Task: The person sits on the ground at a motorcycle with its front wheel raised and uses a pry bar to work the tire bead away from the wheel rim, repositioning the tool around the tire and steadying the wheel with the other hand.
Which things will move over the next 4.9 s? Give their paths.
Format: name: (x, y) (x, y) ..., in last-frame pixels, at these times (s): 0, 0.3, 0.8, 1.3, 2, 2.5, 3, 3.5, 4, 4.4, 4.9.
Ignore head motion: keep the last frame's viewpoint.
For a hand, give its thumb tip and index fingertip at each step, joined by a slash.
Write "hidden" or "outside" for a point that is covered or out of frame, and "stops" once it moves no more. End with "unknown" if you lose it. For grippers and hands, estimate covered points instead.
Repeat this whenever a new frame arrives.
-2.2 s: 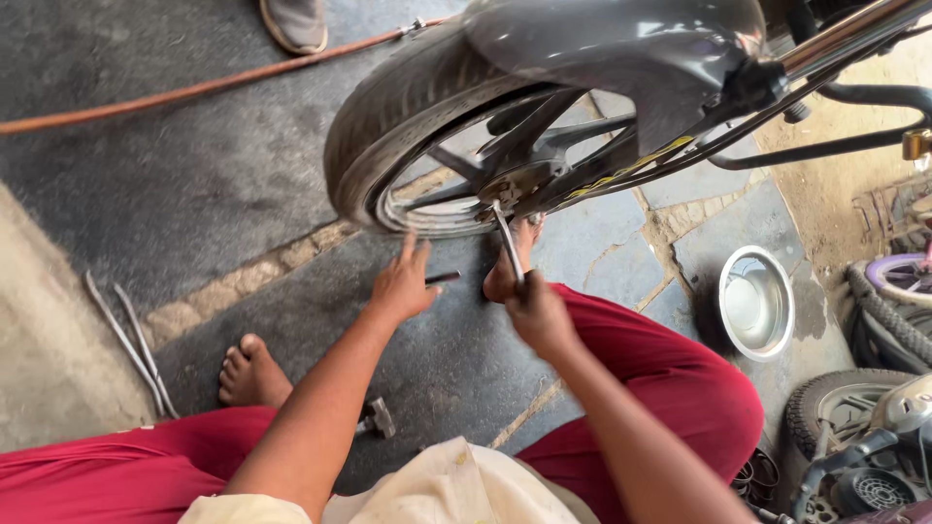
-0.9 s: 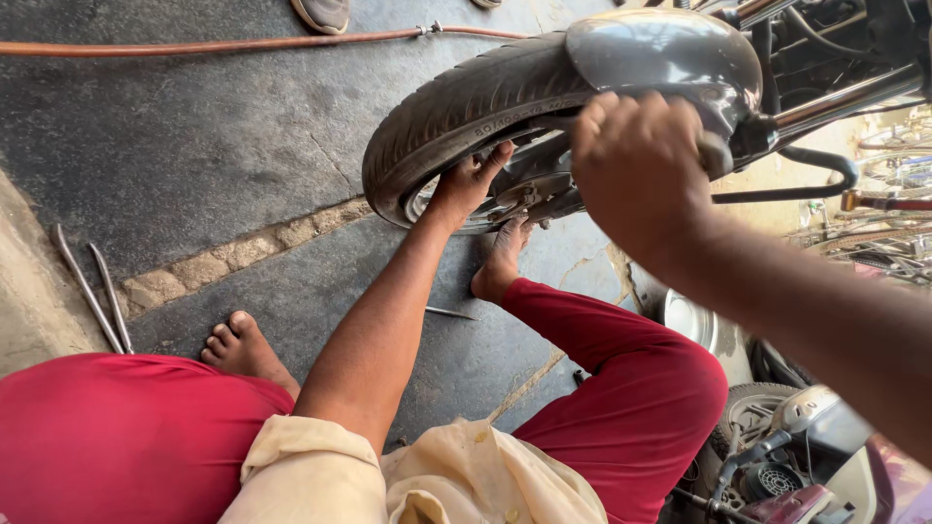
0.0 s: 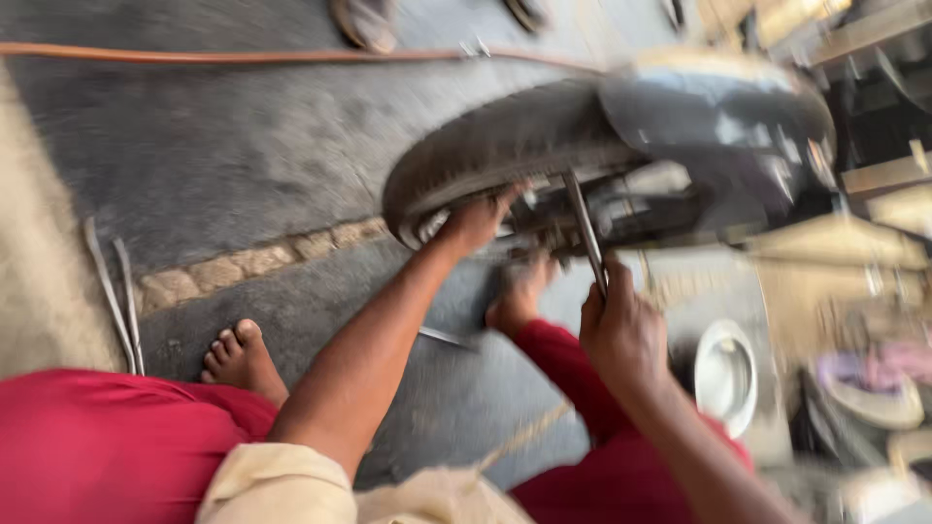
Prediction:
steel tire lever: (588, 237) (672, 224) (526, 392) (452, 397) (452, 397) (452, 397) (452, 397) (452, 397) (452, 397) (452, 397) (469, 368)
steel tire lever with hooked end: (443, 338) (443, 338) (447, 340) (397, 301) (380, 250) (429, 286) (453, 273) (470, 269) (459, 268) stops
motorcycle front wheel: (532, 178) (540, 179) (540, 179) (547, 178) (544, 177) (544, 175) (543, 177) (541, 180) (553, 185) (543, 179) (543, 179)
left hand: (523, 175)/(509, 158) (509, 225)/(494, 214) (433, 334)/(431, 327) (386, 315)/(374, 300) (355, 269)/(340, 262) (430, 296)/(430, 308) (466, 289)/(468, 303) (490, 255)/(502, 281) (478, 255)/(484, 265) (466, 249)/(484, 265) (465, 252)/(477, 266)
right hand: (589, 283)/(601, 243) (678, 250)/(668, 236) (557, 397)/(541, 392) (491, 223)/(530, 187) (476, 156)/(500, 140) (472, 155)/(499, 139) (467, 162)/(492, 138) (470, 177)/(493, 148) (473, 170)/(490, 145) (481, 342)/(483, 333) (461, 374)/(460, 367)

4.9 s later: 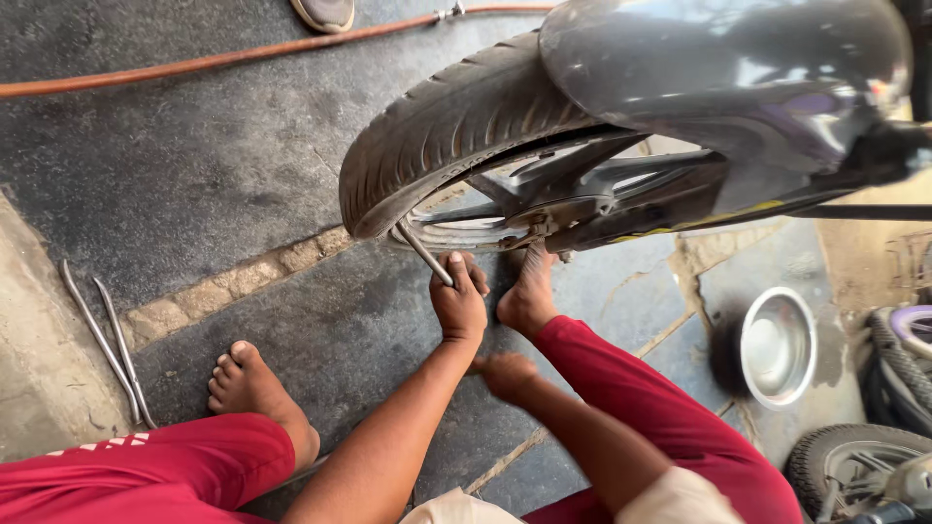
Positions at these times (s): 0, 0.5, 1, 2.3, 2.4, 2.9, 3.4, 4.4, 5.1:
steel tire lever: (476, 368) (600, 386) (614, 369) (558, 230) (548, 227) (594, 100) (502, 189) (646, 212) (719, 175)
steel tire lever with hooked end: (438, 269) (445, 273) (444, 263) (427, 229) (427, 228) (421, 234) (437, 241) (357, 257) (411, 279)
left hand: (453, 244)/(469, 257) (476, 236)/(485, 244) (480, 225)/(477, 231) (450, 204)/(446, 192) (448, 204)/(442, 191) (441, 213)/(429, 193) (465, 224)/(457, 216) (381, 205)/(384, 259) (423, 246)/(431, 290)
right hand: (475, 369)/(475, 361) (684, 286)/(676, 258) (765, 175)/(794, 176) (653, 274)/(667, 260) (643, 272)/(653, 257) (707, 59)/(726, 54) (706, 139)/(730, 150) (734, 167)/(735, 170) (711, 124)/(708, 104)

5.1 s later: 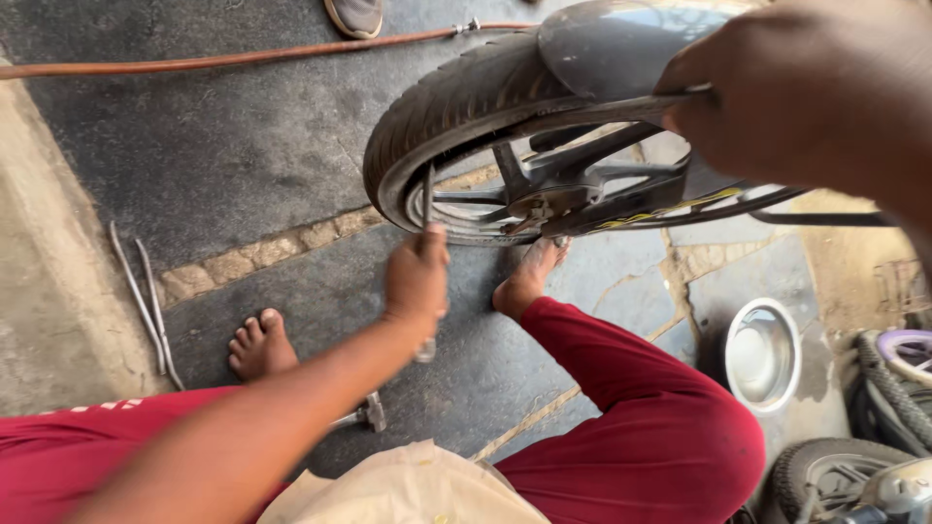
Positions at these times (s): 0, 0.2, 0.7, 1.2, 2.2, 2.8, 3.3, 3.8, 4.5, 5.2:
steel tire lever: (641, 106) (637, 118) (601, 100) (550, 197) (587, 165) (550, 185) (539, 186) (533, 213) (529, 234) (513, 223)
steel tire lever with hooked end: (428, 240) (455, 258) (452, 204) (452, 191) (453, 182) (437, 214) (419, 314) (419, 314) (472, 308) (636, 321)
left hand: (437, 222)/(441, 262) (470, 230)/(476, 266) (459, 175)/(469, 180) (460, 165)/(472, 166) (491, 191)/(472, 173) (475, 215)/(470, 190) (511, 223)/(477, 181) (539, 139)/(496, 119) (528, 172)/(494, 154) (514, 152)/(479, 118)
right hand: (676, 115)/(677, 101) (675, 127)/(675, 115) (644, 108)/(662, 119) (593, 252)/(599, 222) (651, 198)/(656, 183) (575, 224)/(598, 203) (552, 226)/(574, 219) (557, 282)/(556, 287) (462, 317)/(465, 311) (605, 299)/(610, 273)

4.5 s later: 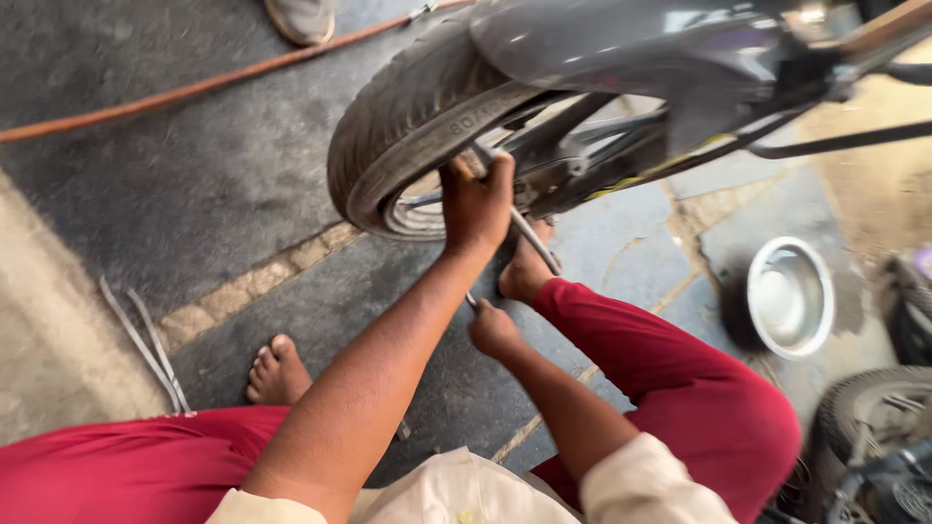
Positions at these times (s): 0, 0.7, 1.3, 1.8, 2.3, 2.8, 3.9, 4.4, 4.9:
steel tire lever: (517, 217) (507, 215) (498, 220) (478, 231) (473, 239) (462, 248) (468, 239) (474, 229) (467, 222)
steel tire lever with hooked end: (473, 303) (644, 289) (598, 155) (615, 143) (557, 224) (567, 99) (536, 131) (517, 201) (543, 189)
left hand: (504, 152)/(467, 139) (485, 134)/(443, 105) (482, 146)/(453, 122) (453, 164)/(444, 156) (464, 152)/(453, 143) (466, 151)/(437, 116) (468, 150)/(455, 140) (463, 153)/(469, 175) (458, 147)/(459, 154)
right hand: (469, 311)/(471, 305) (611, 269)/(612, 241) (645, 121)/(630, 112) (653, 130)/(641, 110) (609, 240)/(610, 229) (604, 98)/(633, 91) (586, 129)/(603, 118) (578, 253)/(583, 225) (579, 214)/(588, 194)

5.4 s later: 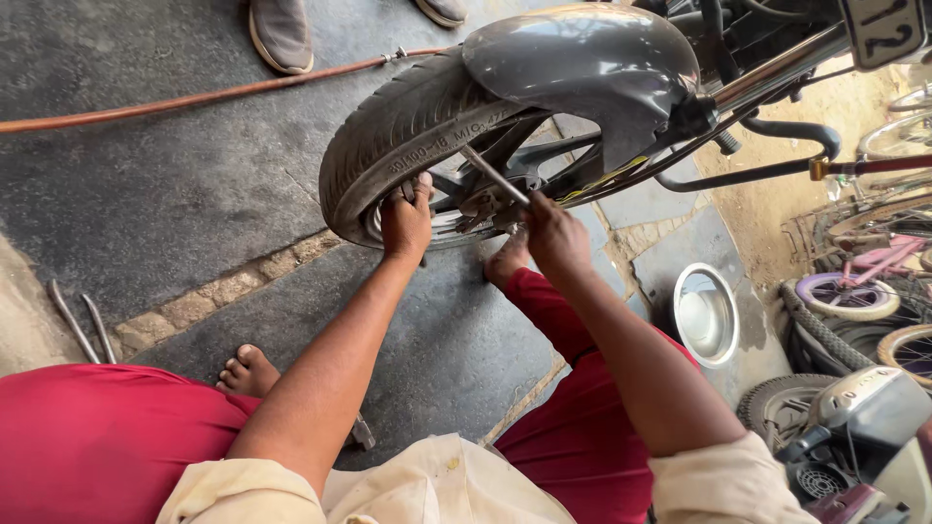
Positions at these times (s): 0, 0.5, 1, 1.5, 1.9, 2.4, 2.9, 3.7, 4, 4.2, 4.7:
steel tire lever: (412, 204) (415, 348) (415, 348) (415, 348) (415, 348) (406, 337) (457, 326) (475, 39) (479, 65) (434, 134) (487, 47)
steel tire lever with hooked end: (502, 182) (496, 187) (497, 210) (462, 214) (448, 231) (446, 231) (446, 235) (435, 239) (433, 243) (426, 252) (432, 252)
left hand: (432, 161)/(418, 170) (485, 227)/(442, 187) (484, 175)/(473, 140) (455, 183)/(441, 142) (441, 200)/(436, 167) (449, 207)/(446, 186) (452, 206)/(448, 188) (458, 211)/(446, 182) (458, 212)/(444, 174) (458, 216)/(453, 169) (462, 219)/(451, 177)
right hand: (519, 214)/(529, 212) (517, 225)/(528, 224) (556, 171)/(556, 169) (548, 169)/(553, 170) (539, 224)/(535, 227) (383, 349)/(401, 358) (476, 341)/(465, 328) (465, 128)/(469, 122) (460, 138)/(472, 126) (434, 149)/(451, 124) (478, 128)/(489, 131)

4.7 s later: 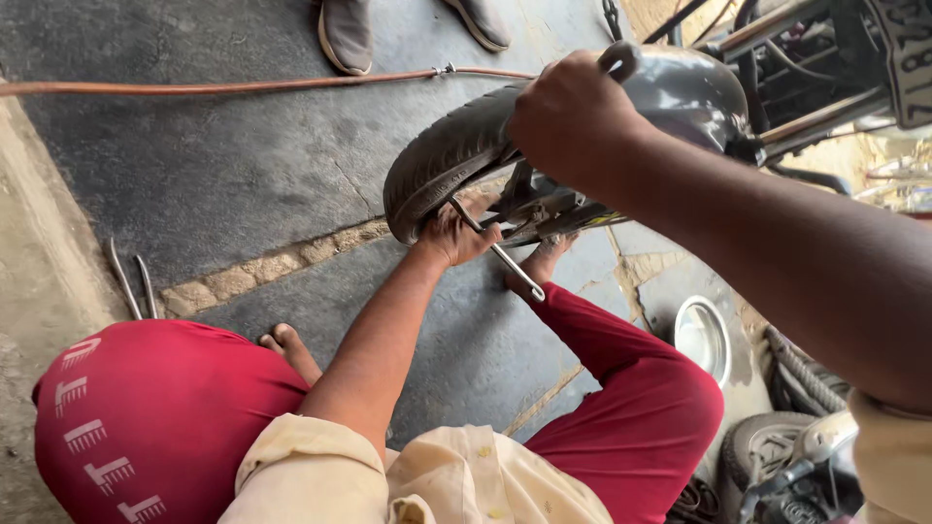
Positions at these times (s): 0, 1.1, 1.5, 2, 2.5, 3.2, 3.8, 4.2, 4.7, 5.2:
steel tire lever: (609, 70) (586, 153) (537, 204) (538, 236) (563, 269) (533, 180) (558, 162) (514, 190) (523, 192) (567, 205)
steel tire lever with hooked end: (497, 249) (494, 250) (494, 253) (510, 249) (552, 253) (506, 184) (438, 368) stops
motorcycle front wheel: (517, 169) (512, 168) (516, 171) (528, 182) (531, 205) (530, 161) stops
left hand: (515, 224)/(505, 185) (515, 225)/(498, 195) (511, 232)/(502, 198) (513, 236)/(507, 193) (534, 231)/(518, 187) (486, 215)/(504, 195) (482, 306)/(473, 278) (509, 188)/(485, 176) (494, 181)/(494, 192) (515, 186)/(522, 198)
right hand: (556, 141)/(566, 145) (540, 176)/(563, 164) (565, 232)/(571, 225) (554, 294)/(558, 263) (562, 303)/(568, 277) (531, 211)/(536, 202) (564, 186)/(558, 177) (487, 234)/(493, 227) (530, 240)/(540, 231) (556, 238)/(563, 240)

